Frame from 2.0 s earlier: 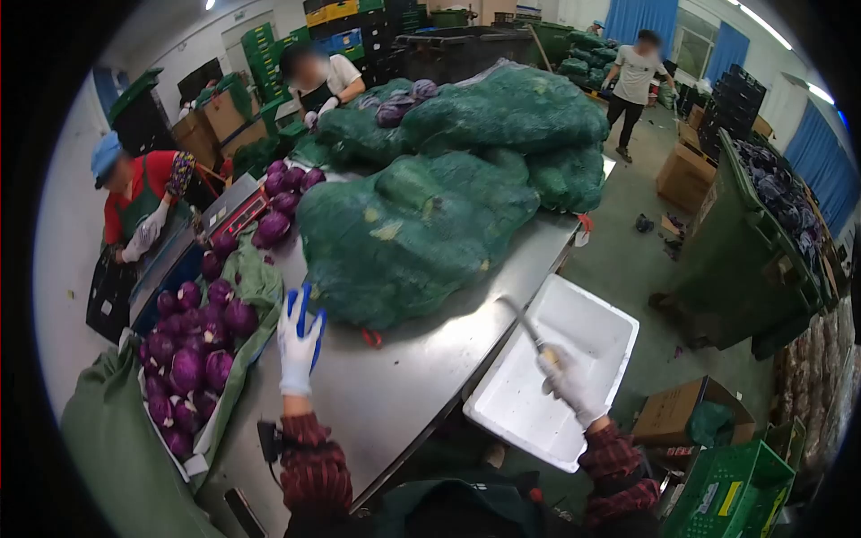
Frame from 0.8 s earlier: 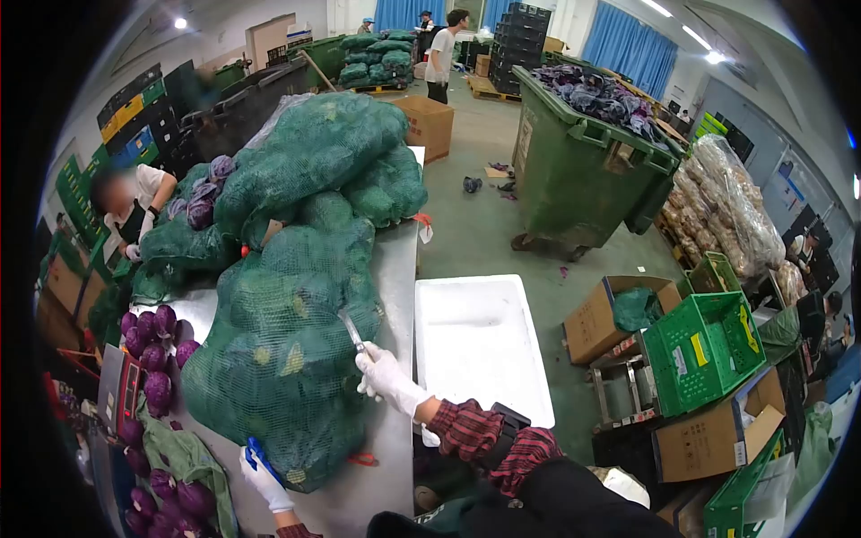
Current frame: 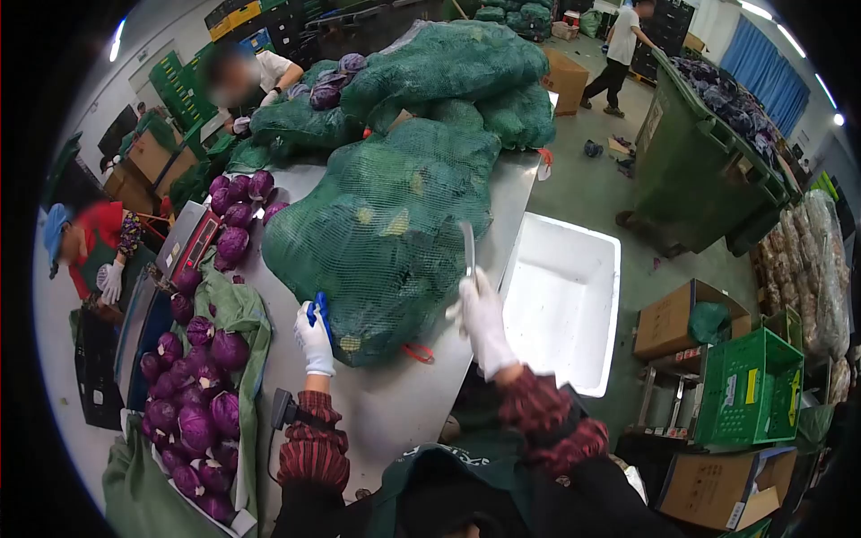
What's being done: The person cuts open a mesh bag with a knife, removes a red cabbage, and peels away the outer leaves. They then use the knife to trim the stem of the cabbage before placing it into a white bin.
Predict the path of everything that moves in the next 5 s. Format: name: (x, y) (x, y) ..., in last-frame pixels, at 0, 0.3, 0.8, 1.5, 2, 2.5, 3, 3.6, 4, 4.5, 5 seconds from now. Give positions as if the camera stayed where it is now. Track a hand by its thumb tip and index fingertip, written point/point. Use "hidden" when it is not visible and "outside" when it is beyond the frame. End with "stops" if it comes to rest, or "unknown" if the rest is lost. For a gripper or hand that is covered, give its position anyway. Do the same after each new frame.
curved knife: (470, 261) (396, 352) (327, 454) (341, 375) (411, 351) (470, 324) (479, 126) (461, 251) (504, 244) (453, 111) (488, 138)
green mesh bag of cabbages: (383, 239) (383, 241) (370, 250) (378, 246) (375, 242) (388, 228) (390, 202) (393, 220) (391, 232) (382, 221) (385, 255)
left hand: (314, 308)/(313, 306) (315, 301)/(315, 306) (297, 285)/(288, 258) (303, 260)/(296, 255) (364, 338)/(361, 311) (385, 280)/(381, 245) (411, 210)/(405, 197) (418, 208)/(408, 187) (308, 138)/(301, 138) (293, 136)/(292, 131) (261, 193)/(256, 193)
right hand: (459, 284)/(456, 282) (397, 376)/(397, 365) (346, 469)/(336, 461) (348, 398)/(348, 392) (427, 384)/(429, 350) (488, 358)/(478, 326) (477, 132)/(480, 122) (467, 268)/(468, 256) (507, 268)/(508, 247) (453, 114)/(453, 119) (501, 151)/(499, 139)

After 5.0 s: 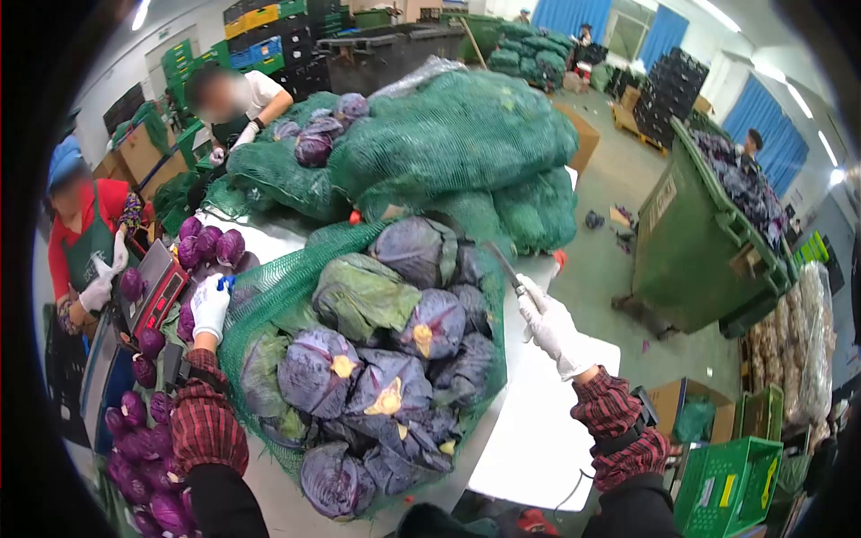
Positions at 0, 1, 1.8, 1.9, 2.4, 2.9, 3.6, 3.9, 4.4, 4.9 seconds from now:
curved knife: (511, 274) hidden hidden hidden hidden (610, 531) (614, 528) (653, 518) (684, 484) (699, 407)
green mesh bag of cabbages: (366, 356) (358, 333) stops
left hand: (223, 281)/(219, 277) (409, 488)/(410, 471) unknown
right hand: (526, 298)/(524, 275) outside unknown

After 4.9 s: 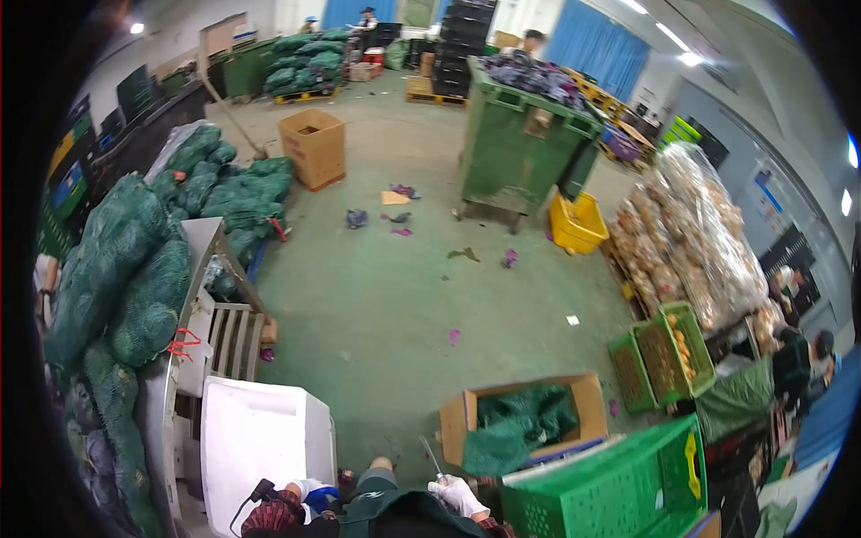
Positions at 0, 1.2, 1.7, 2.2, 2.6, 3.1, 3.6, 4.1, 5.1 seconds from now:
curved knife: (436, 465) (414, 189) hidden hidden hidden (337, 251) (317, 466) (144, 490) (113, 463)
red cabbage: (357, 218) (357, 218) (357, 216) (360, 208) (367, 168) (377, 248) (356, 425) outside outside
gray-purple cabbage leaf: hidden hidden hidden hidden hidden hidden hidden (176, 486) (204, 466)
left hand: (327, 505)/(334, 498) (349, 198)/(345, 199) (355, 215)/(354, 212) (356, 202)/(355, 207) (377, 156)/(358, 160) (387, 221)/(377, 244) (361, 404)/(353, 424) outside unknown
right hand: (428, 483)/(437, 491) (410, 192)/(414, 195) (417, 199)/(419, 202) (416, 182)/(420, 184) (370, 160)/(365, 160) (361, 238)/(353, 242) (330, 435)/(326, 439) (172, 517)/(174, 514) (128, 497)/(125, 493)

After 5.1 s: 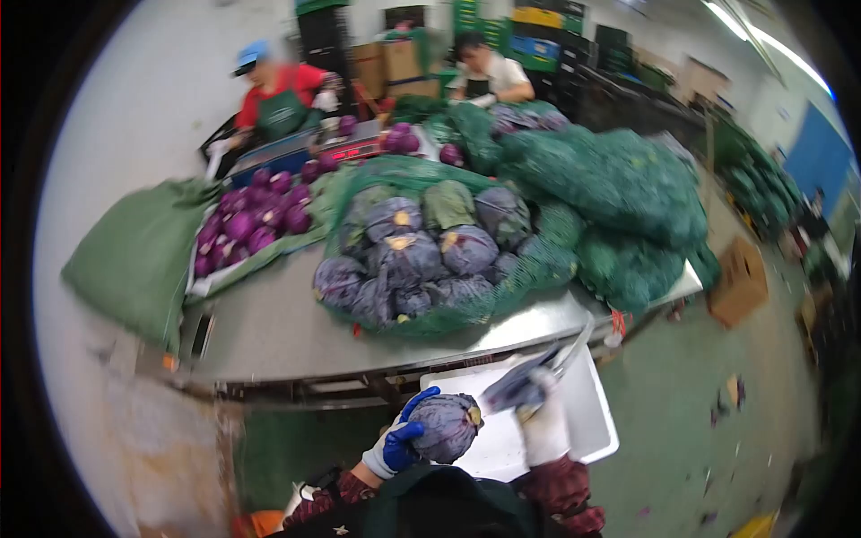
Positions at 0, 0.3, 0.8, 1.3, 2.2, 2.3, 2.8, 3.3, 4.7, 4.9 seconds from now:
curved knife: (570, 352) (514, 433) (429, 429) (396, 422) (400, 401) (399, 393) (403, 374) (417, 363) (446, 367) (458, 388)
red cabbage: (443, 426) (351, 328) (371, 338) (360, 361) (366, 372) (368, 371) (372, 366) (347, 365) (363, 372) (362, 369)
white foam bin: (525, 414) (525, 414) (514, 427) (482, 420) stops
gray-purple cabbage leaf: (518, 383) (526, 432) stops
left hand: (420, 427)/(439, 395) (340, 366)/(354, 329) (355, 346)/(361, 321) (354, 339)/(361, 321) (375, 376)/(389, 338) (377, 374)/(390, 333) (381, 374)/(394, 339) (362, 378)/(370, 337) (378, 379)/(382, 350) (372, 370)/(378, 338)
right hand: (530, 375)/(526, 364) (501, 424)/(503, 436) (427, 445)/(427, 447) (395, 434)/(399, 437) (391, 409)/(399, 413) (391, 400)/(398, 406) (401, 389)/(406, 389) (398, 363)/(395, 366) (439, 373)/(432, 375) (441, 380)/(438, 385)

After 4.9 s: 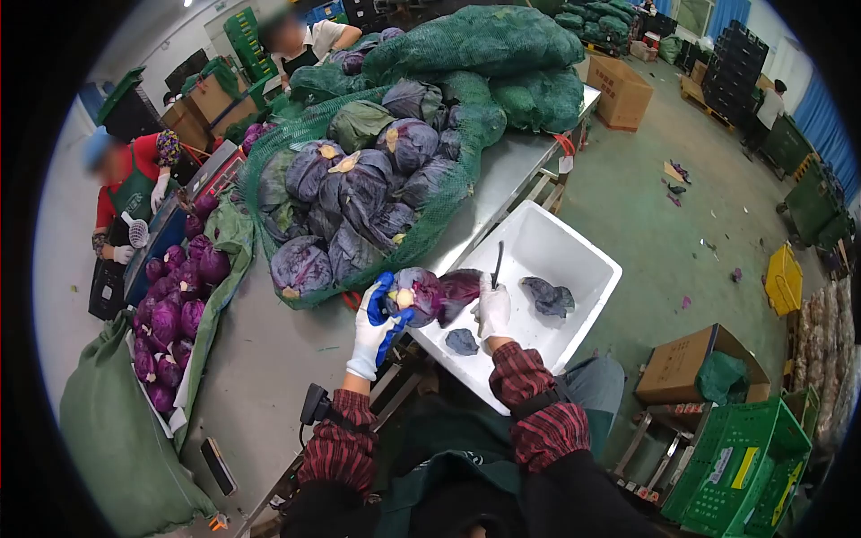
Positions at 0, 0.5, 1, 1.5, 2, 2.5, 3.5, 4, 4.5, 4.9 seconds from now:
curved knife: (496, 269) (460, 274) (441, 266) (445, 266) (461, 267) (439, 273) (459, 263) (475, 250) (513, 280) (451, 284)
red cabbage: (413, 297) (417, 281) (408, 290) (417, 279) (411, 284) (411, 283) (420, 293) (426, 275) (436, 298) (456, 314)
left hand: (410, 312)/(389, 277) (395, 291)/(382, 258) (401, 286)/(400, 252) (428, 302)/(406, 250) (421, 305)/(395, 253) (424, 306)/(399, 254) (427, 314)/(401, 267) (423, 299)/(404, 248) (408, 292)/(429, 272) (442, 311)/(443, 277)
right hand: (477, 272)/(473, 287) (431, 290)/(438, 279) (417, 289)/(430, 263) (435, 276)/(448, 255) (468, 277)/(469, 260) (428, 296)/(443, 270) (442, 272)/(449, 269) (451, 268)/(454, 288) (497, 317)/(483, 300) (471, 320)/(481, 290)

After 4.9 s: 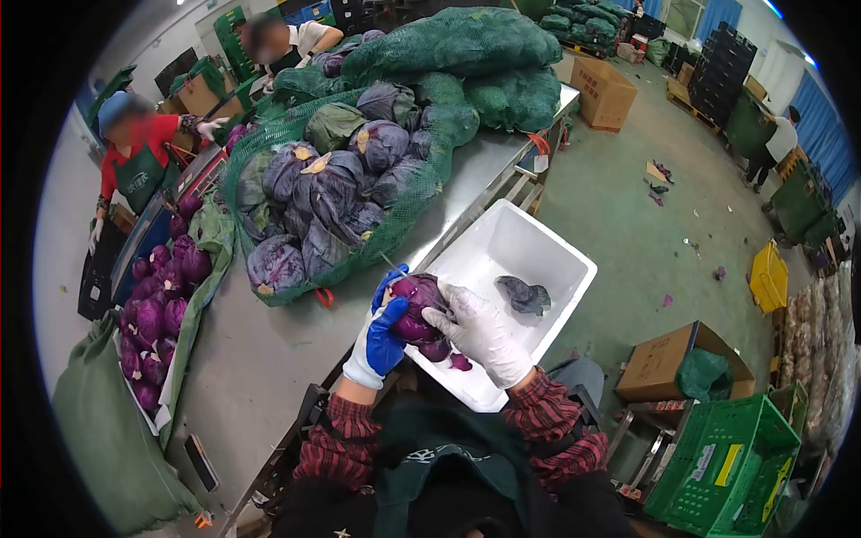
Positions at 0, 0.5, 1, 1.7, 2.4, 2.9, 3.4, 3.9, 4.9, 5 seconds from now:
curved knife: (410, 278) (409, 270) (398, 261) (474, 270) (471, 261) (517, 253) (454, 287) (506, 273) (483, 301) (507, 277)
red cabbage: (416, 308) (377, 291) (373, 277) (370, 284) (387, 289) (426, 296) (434, 293) (436, 300) (445, 288) (439, 288)
left hand: (402, 304)/(404, 272) (380, 316)/(382, 264) (384, 300)/(368, 251) (382, 312)/(365, 263) (380, 306)/(369, 262) (405, 308)/(403, 268) (421, 302)/(406, 265) (418, 307)/(410, 273) (435, 295)/(414, 259) (413, 291)/(416, 262)
right hand: (429, 313)/(440, 284) (421, 293)/(427, 272) (392, 286)/(405, 255) (464, 275)/(457, 292) (450, 274)/(449, 276) (486, 267)/(488, 273) (455, 306)/(462, 292) (492, 296)/(493, 293) (468, 317)/(482, 291) (486, 311)/(491, 300)

